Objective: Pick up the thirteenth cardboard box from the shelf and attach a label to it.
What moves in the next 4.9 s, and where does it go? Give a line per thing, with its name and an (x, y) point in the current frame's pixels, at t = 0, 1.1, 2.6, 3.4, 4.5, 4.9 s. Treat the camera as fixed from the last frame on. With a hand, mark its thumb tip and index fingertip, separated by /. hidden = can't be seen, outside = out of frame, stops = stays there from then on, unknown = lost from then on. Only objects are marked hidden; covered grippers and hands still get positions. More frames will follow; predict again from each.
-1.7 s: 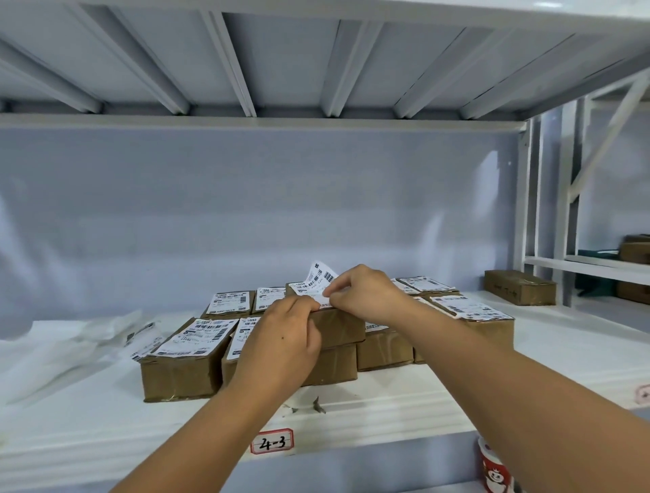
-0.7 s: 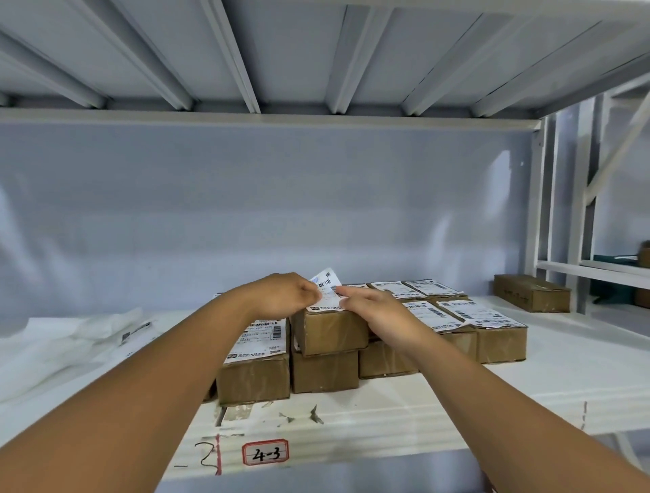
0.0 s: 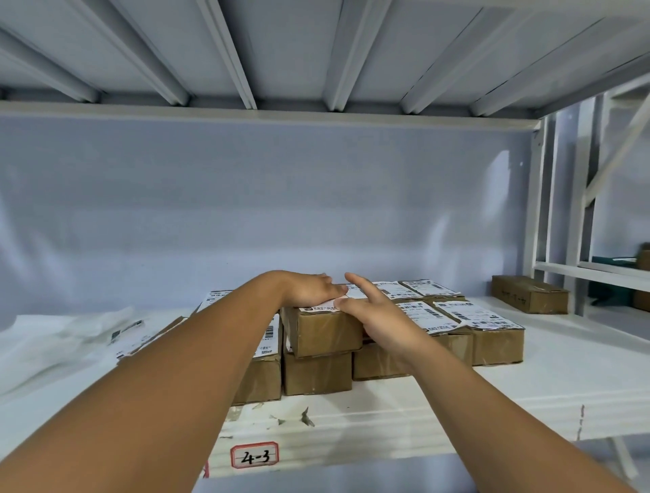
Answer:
small brown cardboard box: (323, 325) (314, 303) (500, 287) (471, 293) stops
white shipping label: (327, 301) (314, 282) (500, 274) (466, 287) stops
left hand: (350, 288)/(335, 279) (337, 334)/(284, 257) (455, 305)/(441, 300) (453, 310)/(442, 319) (493, 305)/(463, 329) (484, 318)/(466, 318)
right hand: (334, 299)/(336, 271) (335, 274)/(324, 281) (516, 278)/(516, 284) (478, 286)/(496, 298) (508, 289)/(514, 277) (509, 304)/(522, 281)

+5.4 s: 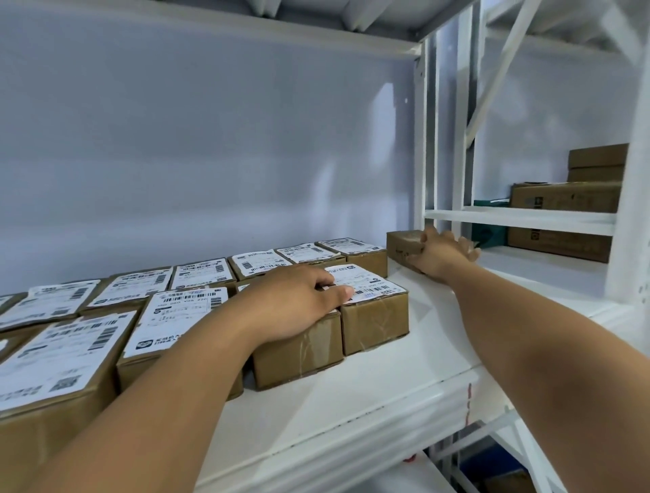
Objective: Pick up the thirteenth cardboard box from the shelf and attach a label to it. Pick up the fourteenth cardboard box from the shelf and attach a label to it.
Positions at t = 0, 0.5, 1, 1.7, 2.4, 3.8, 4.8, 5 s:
small brown cardboard box: (416, 249) (447, 219) (347, 168) outside hidden hidden hidden hidden
left hand: (356, 283)/(343, 280) (346, 263)/(341, 270) (340, 230)/(304, 152) outside outside unknown
right hand: (406, 254)/(424, 237) (439, 224)/(473, 223) (334, 138)/(390, 158) outside unknown

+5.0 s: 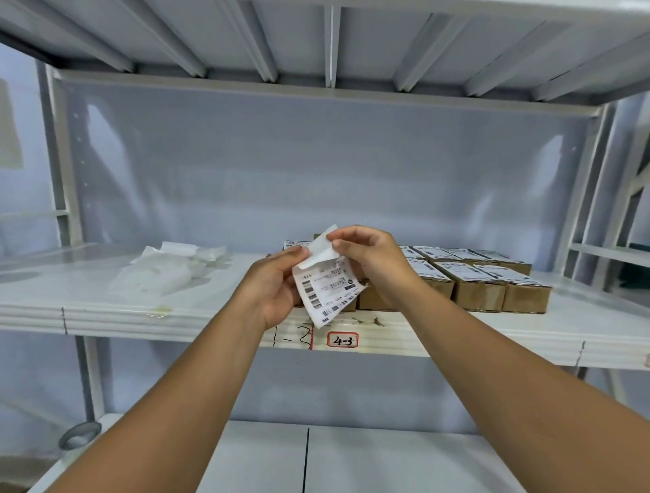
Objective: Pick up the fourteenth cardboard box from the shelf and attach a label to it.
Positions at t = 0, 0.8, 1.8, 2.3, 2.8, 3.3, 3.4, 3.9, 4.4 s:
white shipping label: (328, 285) (355, 253) (302, 260) (341, 247) (368, 220) (396, 240) (399, 245) (362, 246) (363, 203)
white label backing paper: (319, 250) (262, 263) (231, 272) (219, 275) stops
left hand: (309, 252)/(314, 249) (243, 282)/(255, 257) (247, 250)/(247, 255) (330, 271)/(338, 249) (348, 257)/(320, 225) (380, 244)/(372, 233) (364, 240)/(370, 238) (333, 208)/(339, 229) (342, 209)/(336, 196)
right hand: (332, 243)/(326, 240) (387, 237)/(382, 241) (311, 269)/(313, 246) (361, 239)/(355, 230) (396, 237)/(392, 229) (375, 248)/(396, 247) (368, 254)/(393, 249) (380, 252)/(393, 249) (372, 217)/(366, 194)

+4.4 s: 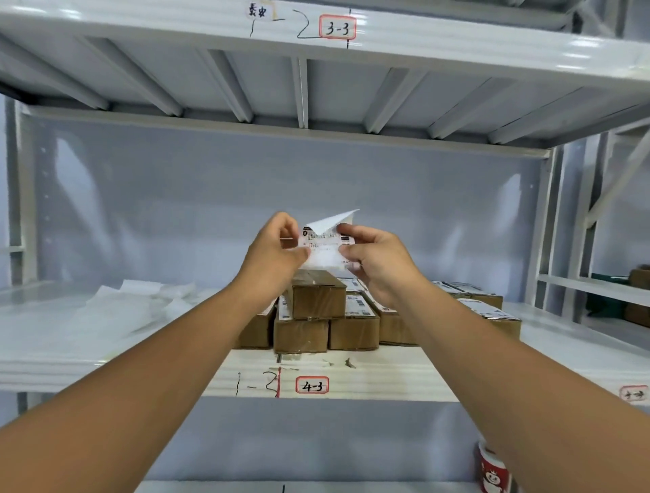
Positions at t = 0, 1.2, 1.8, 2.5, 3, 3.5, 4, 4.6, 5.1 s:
white shipping label: (327, 240) (318, 266) (317, 267) (315, 266) (318, 264) (310, 265) (315, 274) (315, 280) (316, 282)
left hand: (308, 245)/(300, 233) (304, 271)/(305, 254) (303, 271)/(302, 251) (307, 274)/(303, 254) (307, 273)/(310, 275) (302, 278)/(317, 281) (307, 280)/(320, 279) (304, 278)/(315, 269) (312, 281)/(311, 270)
right hand: (339, 253)/(333, 230) (331, 275)/(324, 253) (327, 274)/(322, 255) (323, 273)/(310, 259) (321, 279)/(306, 268) (314, 280)/(316, 278) (333, 281)/(322, 276) (326, 280)/(313, 275) (321, 279)/(310, 271)

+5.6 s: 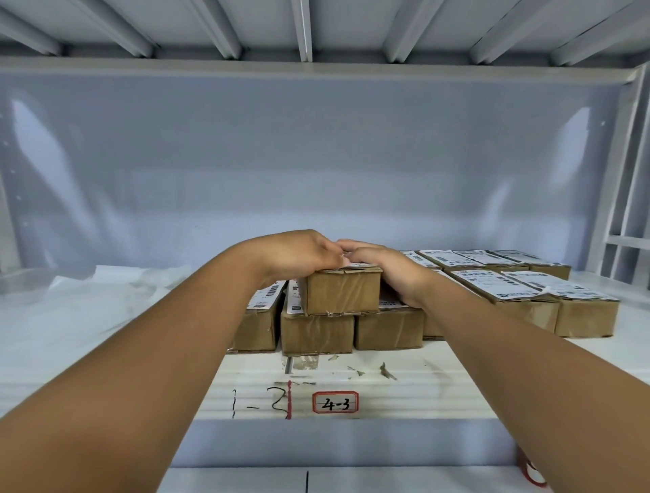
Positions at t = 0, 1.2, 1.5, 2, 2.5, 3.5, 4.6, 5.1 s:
small brown cardboard box: (340, 286) (340, 285) (339, 285) (334, 280) (366, 234) (513, 255) (625, 302) (607, 299)
white shipping label: (350, 263) (343, 257) (338, 257) (332, 252) (363, 235) (509, 242) (611, 282) (597, 283)
left hand: (347, 262)/(355, 271) (370, 263)/(347, 255) (374, 266)/(327, 249) (367, 257)/(344, 258) (371, 264)/(316, 190) (481, 281)/(474, 229) (572, 317)/(576, 277) (581, 318)/(580, 276)
right hand: (339, 258)/(324, 250) (342, 255)/(329, 243) (338, 260)/(334, 248) (349, 241)/(362, 270) (385, 247)/(387, 212) (548, 261)/(533, 254) outside (649, 281)/(642, 289)

